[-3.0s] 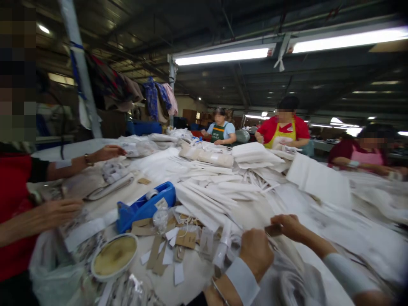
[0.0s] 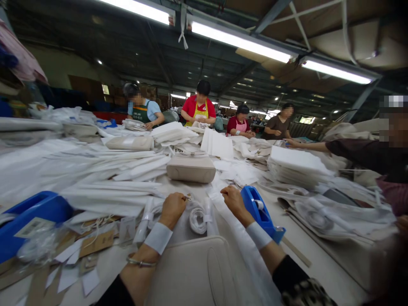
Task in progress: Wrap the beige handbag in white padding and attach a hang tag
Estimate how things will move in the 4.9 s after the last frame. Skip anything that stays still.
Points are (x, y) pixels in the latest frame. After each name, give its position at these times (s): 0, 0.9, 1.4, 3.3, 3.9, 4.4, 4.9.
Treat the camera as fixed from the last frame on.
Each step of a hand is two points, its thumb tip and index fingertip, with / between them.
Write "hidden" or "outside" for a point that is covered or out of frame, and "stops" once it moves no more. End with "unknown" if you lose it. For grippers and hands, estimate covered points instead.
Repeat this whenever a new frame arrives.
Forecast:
white padding strip: (242, 247) (243, 237) (236, 228) (216, 256) (188, 220) (215, 239) (241, 257)
left hand: (182, 200)/(185, 202) (183, 199)/(186, 203) (185, 195)/(187, 189) (196, 193)/(194, 192) (177, 187)/(177, 184) (190, 199)/(187, 204) unknown
right hand: (225, 193)/(221, 193) (212, 187)/(215, 187) (216, 187)/(215, 184) (254, 287)/(239, 243) (180, 221)/(186, 197) unknown

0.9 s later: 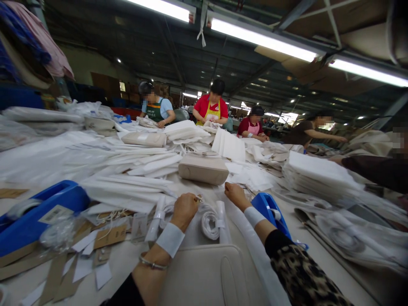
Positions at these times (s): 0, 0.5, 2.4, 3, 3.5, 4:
white padding strip: (255, 247) (250, 237) (232, 268) (202, 224) (229, 247) (256, 271)
left hand: (194, 200)/(196, 204) (197, 196)/(199, 190) (212, 196)/(209, 195) (191, 187)/(191, 184) (202, 200)/(199, 206) unknown
right hand: (223, 190)/(226, 189) (230, 191)/(229, 187) outside/(259, 257) (196, 225)/(200, 200) unknown

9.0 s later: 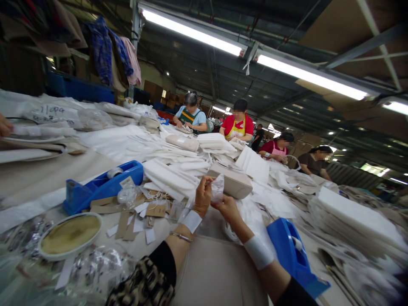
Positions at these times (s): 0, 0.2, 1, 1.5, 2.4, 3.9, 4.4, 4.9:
white padding strip: (217, 194) (228, 190) (213, 277) (213, 261) (215, 282) (222, 273) (218, 257) (215, 261)
left hand: (209, 185)/(213, 181) (211, 189)/(217, 185) (221, 210)/(219, 212) (228, 200)/(228, 204) outside/(227, 293) (204, 297)/(220, 281) (203, 297)/(221, 262) (206, 298)/(221, 272)
right hand: (211, 203)/(213, 203) (216, 204)/(213, 202) (216, 278)/(206, 264) outside/(203, 286) outside (231, 246)/(230, 253) (221, 229)/(220, 235) (220, 229)/(220, 235)

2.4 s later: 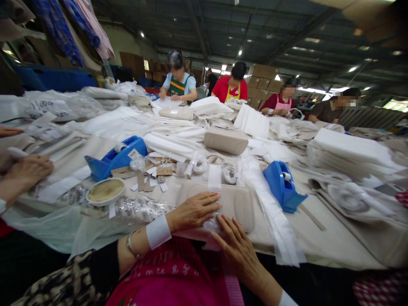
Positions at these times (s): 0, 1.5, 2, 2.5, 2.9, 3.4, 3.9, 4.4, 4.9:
white padding strip: (214, 204) (216, 196) (216, 191) (214, 194) stops
left hand: (214, 218)/(223, 208) (207, 212)/(217, 203) (207, 213)/(216, 192) (209, 213)/(218, 198) (217, 199)/(219, 194) (217, 199)/(220, 188) stops
right hand: (228, 244)/(213, 233) (220, 178)/(219, 181) (218, 175)/(216, 178) (217, 175)/(217, 179) (217, 174)/(216, 178) (225, 162)/(223, 161) (299, 182)/(296, 184) (310, 177)/(311, 176) (299, 202)/(299, 206)

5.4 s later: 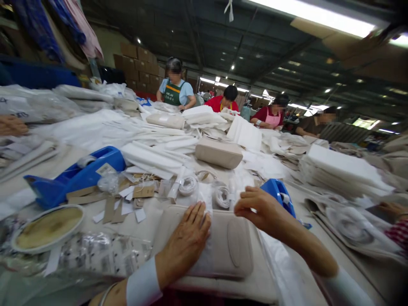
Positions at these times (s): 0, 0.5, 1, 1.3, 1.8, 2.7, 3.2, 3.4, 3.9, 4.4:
right hand: (239, 210)/(240, 220) (207, 196)/(209, 199) (202, 192)/(201, 194) (207, 187)/(208, 181) (306, 195)/(302, 194) (319, 239)/(314, 237) unknown

